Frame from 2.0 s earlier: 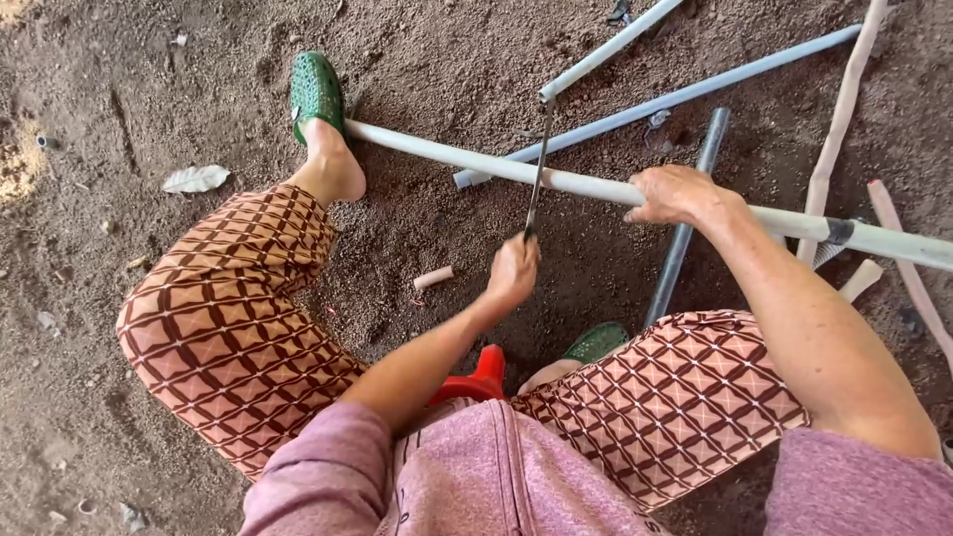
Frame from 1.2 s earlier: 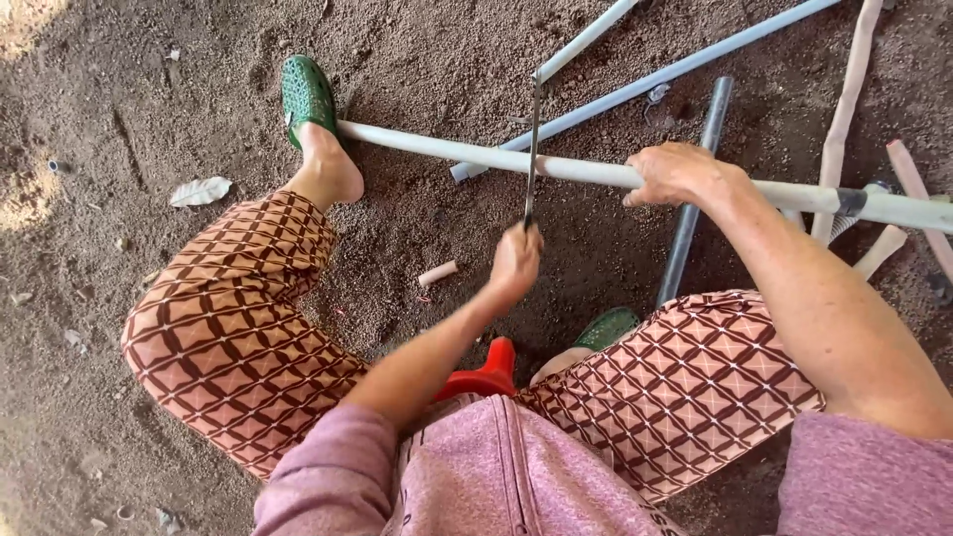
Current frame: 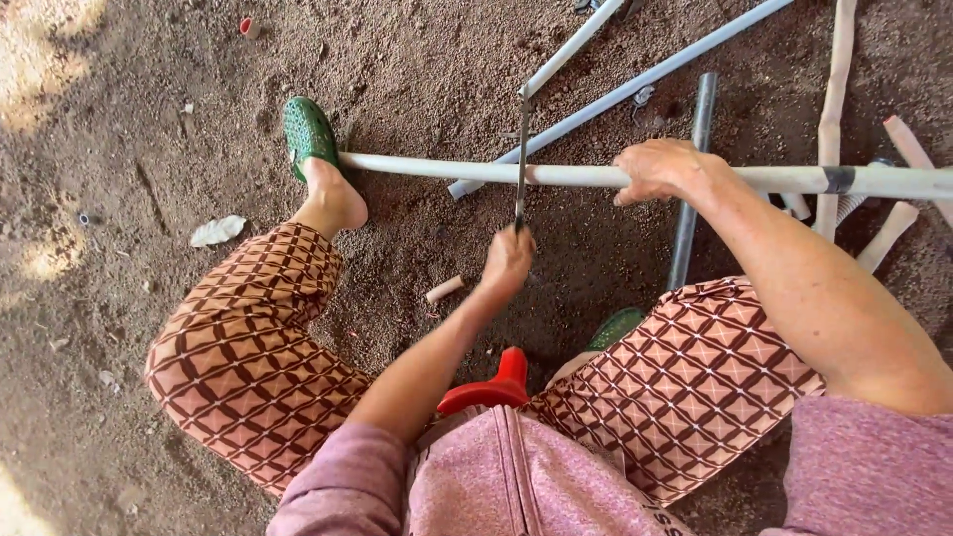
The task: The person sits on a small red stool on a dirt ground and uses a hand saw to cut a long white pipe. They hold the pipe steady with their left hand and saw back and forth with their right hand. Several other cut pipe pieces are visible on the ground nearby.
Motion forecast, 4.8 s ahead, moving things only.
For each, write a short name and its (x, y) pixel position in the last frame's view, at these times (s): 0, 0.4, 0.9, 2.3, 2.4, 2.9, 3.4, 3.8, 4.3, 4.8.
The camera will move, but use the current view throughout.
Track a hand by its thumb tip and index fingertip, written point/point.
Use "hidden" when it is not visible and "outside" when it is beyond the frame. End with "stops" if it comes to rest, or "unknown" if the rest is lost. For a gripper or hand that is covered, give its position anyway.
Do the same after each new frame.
hand saw with black handle: (523, 170) (523, 181) (525, 208) (525, 185) (527, 154) (526, 163) (526, 187) (525, 168) (528, 194) (527, 208)
left hand: (523, 236)/(538, 258) (527, 248)/(537, 271) (530, 278)/(542, 301) (525, 254)/(538, 274) (525, 224)/(535, 240) (524, 228)/(538, 251) (529, 247)/(542, 270) (527, 232)/(541, 253) (530, 262)/(543, 282) (535, 277)/(548, 298)

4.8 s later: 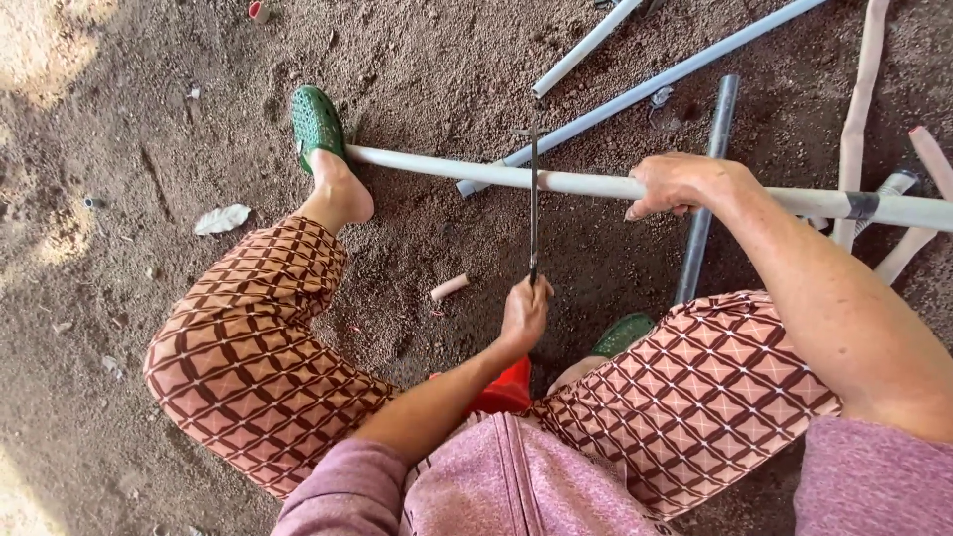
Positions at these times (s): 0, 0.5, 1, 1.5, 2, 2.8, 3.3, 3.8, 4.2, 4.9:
hand saw with black handle: (535, 211) (536, 213) (533, 179) (535, 163) (534, 188) (535, 173) (537, 203) (551, 220) (527, 187) (529, 216)
left hand: (540, 281)/(553, 303) (538, 281)/(552, 303) (532, 244)/(546, 266) (534, 226)/(549, 248) (537, 251)/(554, 274) (536, 239)/(552, 261) (543, 271)/(560, 296) (548, 282)/(561, 299) (518, 258)/(530, 266) (536, 288)/(541, 297)
right hand: (634, 213)/(642, 200) (637, 201)/(642, 187) (637, 202)/(643, 187) (637, 207)/(642, 191) (636, 209)/(643, 194) (640, 210)/(646, 196) (639, 209)/(647, 195) (640, 207)/(645, 191) (632, 194)/(643, 179) (627, 200)/(637, 191)

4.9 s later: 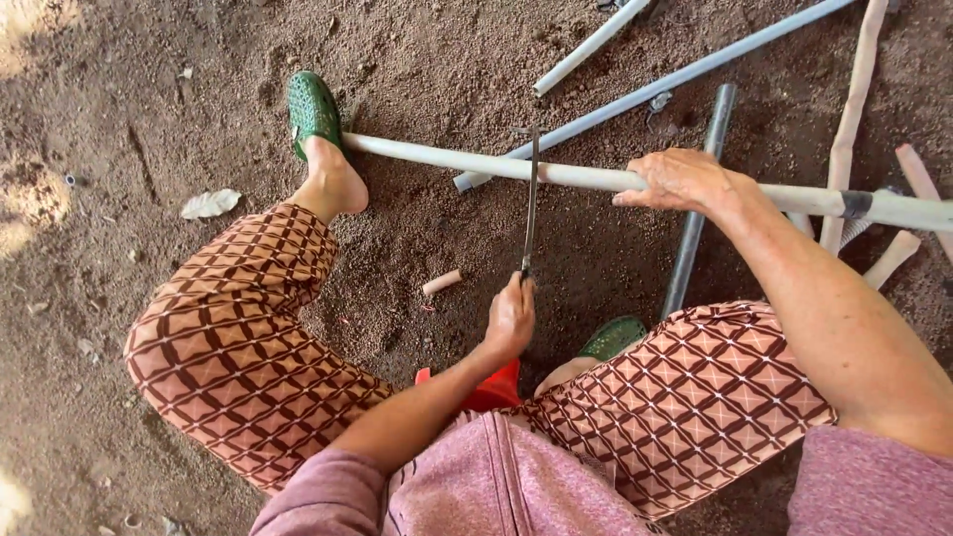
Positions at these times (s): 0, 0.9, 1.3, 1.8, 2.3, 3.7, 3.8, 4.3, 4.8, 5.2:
hand saw with black handle: (530, 214) (527, 201) (526, 212) (531, 179) (538, 157) (528, 203) (528, 210) (535, 170) stops
left hand: (533, 287)/(537, 297) (522, 259)/(532, 276) (522, 266)/(529, 284) (524, 247)/(527, 259) (525, 224)/(530, 240) (526, 277)/(531, 288) (525, 276)/(529, 288) (526, 235)/(532, 256) stops
right hand: (629, 204)/(639, 195) (625, 198)/(644, 197) (624, 172)/(646, 199) (610, 193)/(644, 200) (614, 189)/(641, 197) (612, 198)/(638, 205) stops

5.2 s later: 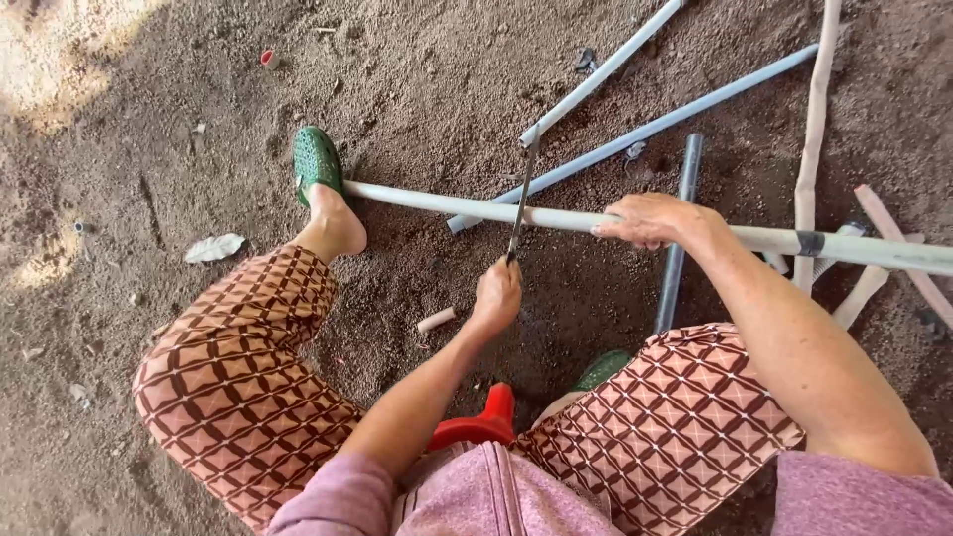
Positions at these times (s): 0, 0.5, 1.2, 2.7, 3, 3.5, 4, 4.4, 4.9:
hand saw with black handle: (521, 208) (516, 228) (515, 217) (518, 220) (522, 202) (517, 236) (415, 219) (417, 220) (305, 118)
long white pipe with black tape band: (602, 223) (599, 224) (596, 221) (600, 227) (599, 226) (602, 230) (596, 198) (564, 148) (552, 4)
left hand: (517, 270)/(521, 289) (516, 288)/(522, 304) (509, 281)/(515, 299) (517, 285)/(523, 302) (513, 259)/(522, 279) (518, 283)/(523, 296) (441, 304)/(460, 310) (449, 293)/(467, 288) (343, 247)/(373, 248)
right hand: (592, 234)/(613, 241) (591, 236)/(611, 244) (608, 253)/(614, 232) (614, 250)/(620, 234) (614, 249)/(620, 233) (615, 254)/(617, 239) (613, 224)/(617, 198) (599, 199)/(616, 176) (512, 45)/(545, 27)

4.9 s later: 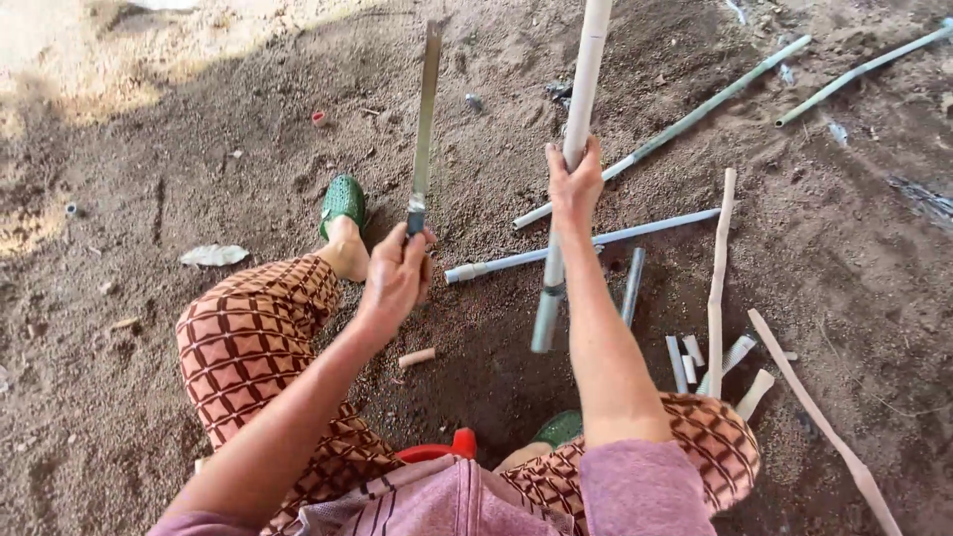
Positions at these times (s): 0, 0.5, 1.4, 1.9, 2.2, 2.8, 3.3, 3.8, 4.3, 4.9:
hand saw with black handle: (423, 146) (542, 191) (537, 252) (545, 251) (560, 274) (612, 294) (485, 251) (460, 268) (462, 261) (457, 250)
long white pipe with black tape band: (578, 127) (557, 238) (528, 260) (534, 266) (540, 272) (464, 201) (399, 244) (421, 255) stops
left hand: (416, 237)/(435, 244) (527, 236)/(537, 246) (522, 275)/(511, 283) (518, 266)/(509, 285) (534, 289)/(527, 294) (467, 217)/(446, 206) (377, 252)/(369, 248) (400, 255)/(395, 250) (415, 254)/(413, 250) (427, 268)/(416, 254)
right hand: (549, 143)/(569, 139) (544, 246)/(552, 252) (529, 258)/(518, 256) (531, 264)/(520, 267) (554, 283)/(542, 286) (597, 306)/(587, 301) (490, 290)/(478, 296) (469, 302)/(464, 305) (472, 295)/(467, 298) (463, 285)/(459, 293)

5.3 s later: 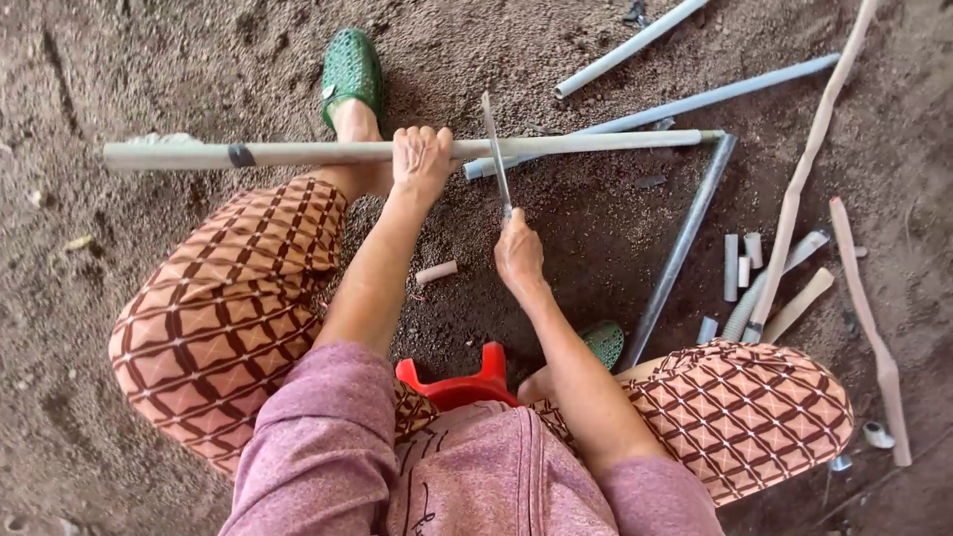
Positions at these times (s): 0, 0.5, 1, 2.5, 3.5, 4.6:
hand saw with black handle: (499, 170) (501, 180) (498, 181) (499, 183) (500, 190) (497, 181)
right hand: (513, 219)/(505, 225) (516, 227)/(507, 233) (512, 232)/(503, 237) (511, 228)/(500, 236) (509, 239)/(499, 245) (505, 235)/(492, 242)

